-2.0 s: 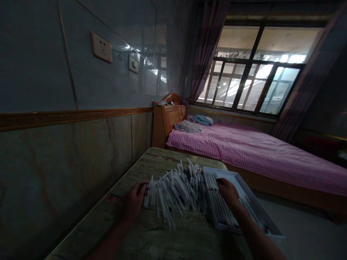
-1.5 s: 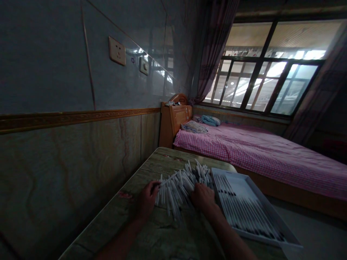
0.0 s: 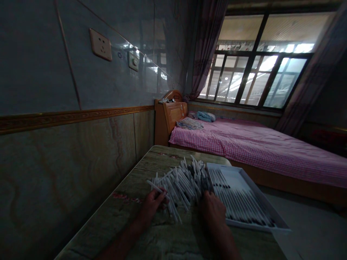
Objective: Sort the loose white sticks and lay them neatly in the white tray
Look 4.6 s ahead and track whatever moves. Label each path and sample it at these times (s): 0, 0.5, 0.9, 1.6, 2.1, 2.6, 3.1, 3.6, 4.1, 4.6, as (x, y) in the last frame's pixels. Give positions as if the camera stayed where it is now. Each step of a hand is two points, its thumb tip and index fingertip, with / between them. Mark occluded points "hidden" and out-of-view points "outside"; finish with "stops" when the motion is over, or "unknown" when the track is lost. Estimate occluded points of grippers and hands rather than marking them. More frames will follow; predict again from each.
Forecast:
white pen-like stick: (157, 188) (156, 187) (156, 187) (155, 188) (161, 194) (158, 190) (161, 193) stops
left hand: (167, 191)/(165, 192) (165, 189)/(163, 191) (162, 187)/(160, 187) (161, 187)/(161, 190) (169, 195)/(167, 195) (159, 188)/(159, 188) (168, 194)/(166, 193) stops
right hand: (208, 199)/(205, 200) (206, 202)/(204, 202) (190, 201)/(183, 195) (182, 206)/(175, 201) (180, 208)/(172, 202) (181, 205)/(175, 203) (181, 207)/(176, 208) (178, 199)/(177, 197) (177, 201)/(176, 199) (176, 201)/(176, 200)

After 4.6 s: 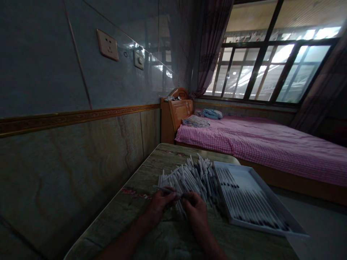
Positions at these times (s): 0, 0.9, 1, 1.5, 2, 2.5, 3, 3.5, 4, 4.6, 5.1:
white pen-like stick: (168, 190) (169, 191) (168, 190) (168, 190) (168, 190) (168, 190) (170, 191) (176, 190) (175, 190) (180, 195) (178, 192)
left hand: (177, 193)/(174, 191) (177, 192)/(173, 191) (176, 191)/(173, 190) (176, 191)/(173, 191) (176, 192)/(174, 191) (177, 191)/(175, 192) (180, 194)/(177, 194) (171, 186)/(170, 188) stops
right hand: (183, 199)/(183, 198) (183, 197)/(181, 195) (185, 196)/(182, 193) (184, 196)/(183, 194) (184, 198)/(183, 195) (185, 197)/(182, 195) (186, 195)/(183, 204) (190, 194)/(186, 201) (189, 194)/(186, 200) (192, 193)/(189, 202) (190, 194)/(188, 203)

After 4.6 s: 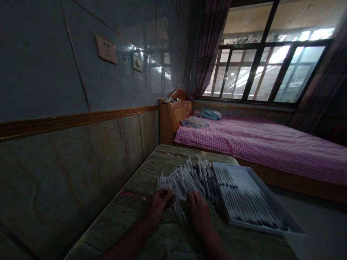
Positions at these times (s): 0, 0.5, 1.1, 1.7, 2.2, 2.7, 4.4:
white pen-like stick: (178, 196) (177, 193) (178, 197) (178, 198) (200, 191) (204, 189) (201, 188)
left hand: (173, 191)/(171, 193) (171, 190)/(171, 192) (173, 191)/(171, 194) (173, 192)/(171, 195) (176, 191)/(174, 193) (180, 183)/(182, 178) unknown
right hand: (190, 194)/(188, 203) (189, 196)/(187, 205) (189, 198)/(185, 204) (185, 199)/(181, 208) (203, 191)/(197, 195) (208, 188)/(201, 189) (204, 187)/(198, 191)

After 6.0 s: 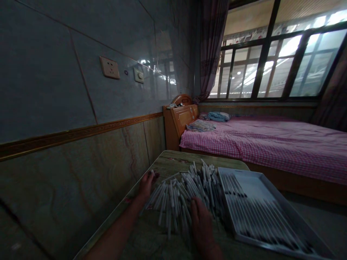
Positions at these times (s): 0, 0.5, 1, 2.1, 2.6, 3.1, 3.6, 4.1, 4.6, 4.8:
white pen-like stick: (191, 199) (176, 201) (175, 198) (196, 195) (222, 189) (240, 185) (237, 187) stops
white pen-like stick: hidden hidden hidden hidden hidden hidden hidden (169, 199) (174, 203) (176, 205)
left hand: (156, 171)/(156, 172) (167, 189)/(167, 188) (170, 190)/(169, 188) (163, 189)/(166, 184) (168, 193)/(169, 189) (160, 189)/(163, 186) (168, 194)/(171, 192) (172, 197)/(175, 195) unknown
right hand: (193, 202)/(188, 201) (184, 210)/(179, 207) (184, 209)/(180, 205) (197, 194)/(194, 199) unknown

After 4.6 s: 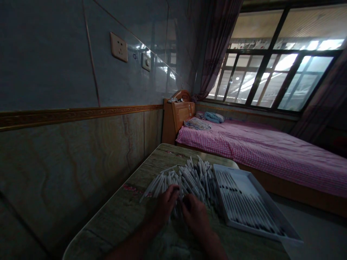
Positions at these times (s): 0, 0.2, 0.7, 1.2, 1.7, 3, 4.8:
white pen-like stick: (174, 193) (175, 194) (167, 183) (167, 183) (162, 181) (159, 181) (167, 182)
right hand: (184, 202)/(183, 206) (184, 205)/(182, 204) (188, 205)/(186, 206) (190, 209)/(187, 209) (191, 213)/(190, 214) (187, 214)/(183, 214) (194, 203)/(188, 205)

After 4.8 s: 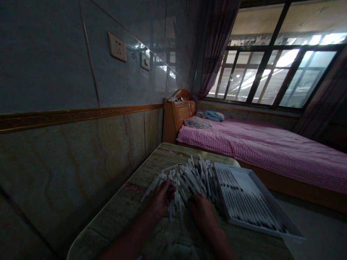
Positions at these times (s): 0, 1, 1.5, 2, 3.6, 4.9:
white pen-like stick: (168, 181) (175, 187) (177, 188) stops
left hand: (170, 181)/(170, 182) (178, 187)/(176, 187) (179, 187)/(178, 187) (180, 187)/(178, 187) (183, 191)/(179, 191) (184, 190)/(180, 191)
right hand: (195, 202)/(190, 203) (191, 198)/(190, 200) (190, 194)/(189, 191) (190, 194)/(191, 190) (192, 197)/(188, 200) (192, 195)/(190, 205)

